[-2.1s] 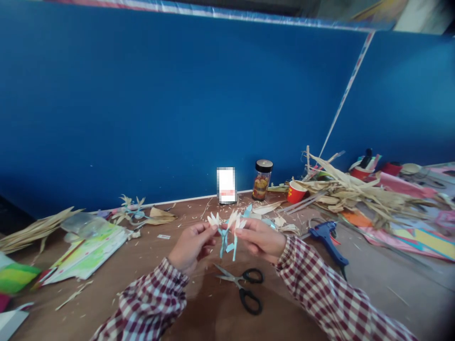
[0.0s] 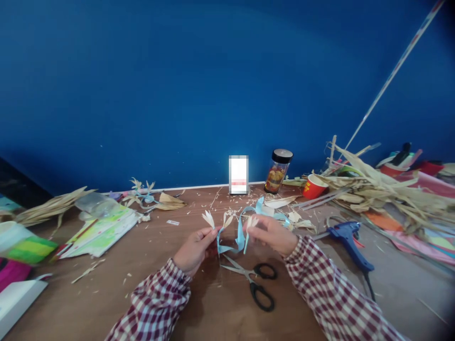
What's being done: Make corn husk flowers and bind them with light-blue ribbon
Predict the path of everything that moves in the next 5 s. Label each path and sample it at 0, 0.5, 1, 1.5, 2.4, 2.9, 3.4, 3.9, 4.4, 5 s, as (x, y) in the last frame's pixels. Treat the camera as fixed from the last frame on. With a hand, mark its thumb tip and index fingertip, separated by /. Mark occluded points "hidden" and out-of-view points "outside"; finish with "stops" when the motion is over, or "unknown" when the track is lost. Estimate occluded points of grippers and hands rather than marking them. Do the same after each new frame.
corn husk flower with short blue stem: (250, 228) (234, 231) (232, 232) (231, 231) (232, 229) (230, 230) (229, 232) stops
light-blue ribbon: (240, 228) (248, 211) stops
left hand: (221, 231)/(228, 228) (226, 234)/(231, 230) (227, 235)/(230, 233) (229, 236)/(232, 238) (228, 235)/(229, 233) (228, 236)/(230, 236) (229, 237)/(229, 243) stops
right hand: (246, 231)/(244, 234) (232, 236)/(233, 233) (231, 241)/(237, 229) (230, 239)/(237, 229) (232, 235)/(239, 232) (231, 237)/(237, 232) (231, 240)/(234, 235) stops

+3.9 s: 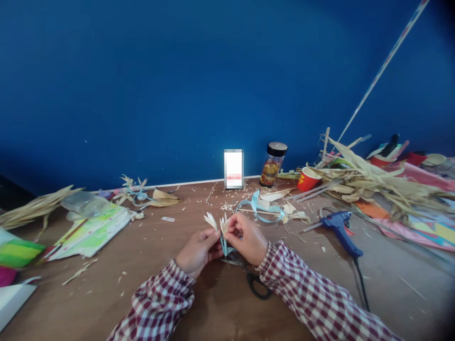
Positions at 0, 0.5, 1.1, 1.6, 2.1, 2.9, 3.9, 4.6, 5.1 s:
light-blue ribbon: (243, 204) (243, 204) (243, 204) (243, 203) (244, 203) (243, 203) (238, 214) stops
right hand: (227, 235)/(229, 230) (228, 236)/(230, 231) (227, 235)/(229, 231) (227, 236)/(229, 230) (227, 235)/(230, 230) (226, 236)/(230, 232) (227, 243)/(225, 245) (228, 245)/(227, 249) (227, 243)/(230, 249)

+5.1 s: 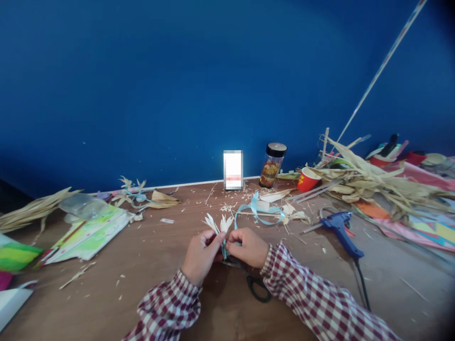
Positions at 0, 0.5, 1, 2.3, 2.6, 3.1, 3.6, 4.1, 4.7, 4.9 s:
corn husk flower with short blue stem: (225, 227) (226, 226) (224, 226) (224, 227) (223, 228) (216, 230) (218, 233) (218, 233) (219, 231) (220, 229)
left hand: (225, 235)/(223, 245) (224, 240)/(225, 240) (230, 250)/(228, 252) (227, 246)/(226, 246) (222, 241)/(219, 235) (219, 241)/(215, 240) (221, 243)/(219, 242) (222, 244)/(220, 244) (221, 243)/(219, 238) (222, 243)/(220, 237)
right hand: (227, 245)/(229, 252) (229, 240)/(230, 245) (227, 240)/(227, 246) (226, 241)/(226, 246) (226, 241)/(226, 247) (225, 244)/(223, 250) (229, 246)/(225, 243) stops

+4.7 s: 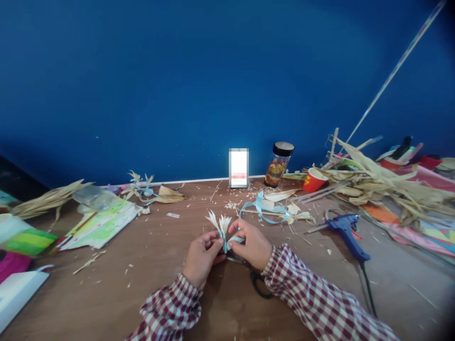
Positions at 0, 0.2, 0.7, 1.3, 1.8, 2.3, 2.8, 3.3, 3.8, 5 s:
corn husk flower with long ribbon-wrapped stem: (217, 225) (219, 223) (222, 222) (223, 219) (227, 218) (226, 220) (225, 219) (225, 218) (225, 218) (219, 219)
corn husk flower with short blue stem: (224, 227) (225, 225) (228, 224) (232, 222) (236, 221) (234, 222) (234, 221) (234, 220) (233, 221) (226, 219)
light-blue ribbon: (241, 213) (241, 213) (241, 211) (245, 207) (247, 205) (247, 205) (247, 205) (246, 205) (246, 205) (243, 208)
left hand: (226, 239)/(224, 234) (227, 238)/(225, 233) (229, 241)/(225, 233) (231, 243)/(226, 234) (233, 244)/(229, 241) (234, 245)/(233, 246) (232, 244)/(232, 248) (231, 244)/(231, 250) (231, 244)/(232, 249) (227, 239)/(227, 240)
right hand: (232, 243)/(231, 236) (232, 244)/(230, 236) (233, 241)/(230, 234) (227, 235)/(227, 239) (230, 233)/(229, 238) (228, 235)/(230, 241) (228, 235)/(230, 242) (227, 235)/(230, 242) (227, 234)/(230, 241) (231, 237)/(227, 236)

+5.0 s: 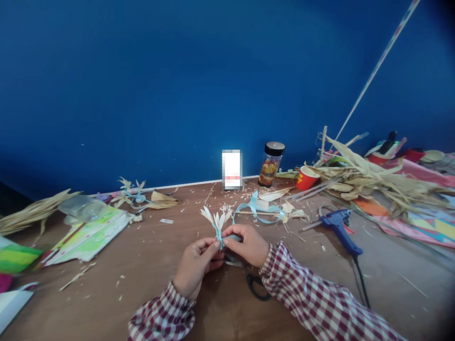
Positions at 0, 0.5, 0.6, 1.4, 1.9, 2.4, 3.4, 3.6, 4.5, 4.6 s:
left hand: (222, 243)/(221, 244) (224, 243)/(224, 247) (224, 243)/(224, 247) (222, 242)/(221, 241) (220, 241)/(219, 240) (222, 244)/(219, 239) (225, 245)/(219, 241) (223, 246)/(218, 240) (221, 244)/(215, 234) (221, 244)/(216, 234)

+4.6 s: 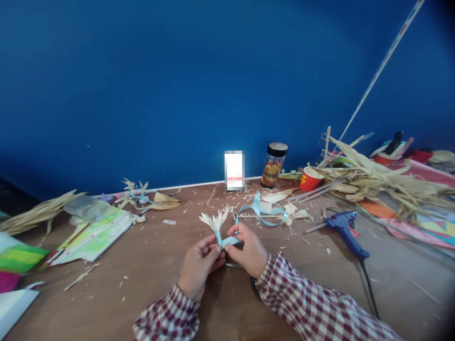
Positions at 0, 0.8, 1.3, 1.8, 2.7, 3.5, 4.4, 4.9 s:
corn husk flower with long ribbon-wrapped stem: (212, 225) (213, 227) (213, 226) (212, 224) (208, 222) (194, 221) (203, 221) (202, 227)
corn husk flower with short blue stem: (218, 224) (220, 226) (221, 227) (221, 226) (217, 223) (202, 220) (211, 219) (210, 226)
left hand: (224, 246)/(218, 235) (226, 247)/(221, 238) (226, 247)/(221, 241) (225, 247)/(221, 239) (218, 243)/(214, 236) (207, 238)/(202, 231) (215, 240)/(211, 233) (211, 238)/(207, 233)
right hand: (228, 246)/(230, 236) (229, 248)/(229, 239) (229, 250)/(228, 239) (230, 250)/(230, 238) (235, 238)/(232, 239) (260, 186)/(263, 187) (222, 261)/(220, 262) (220, 271)/(219, 272)

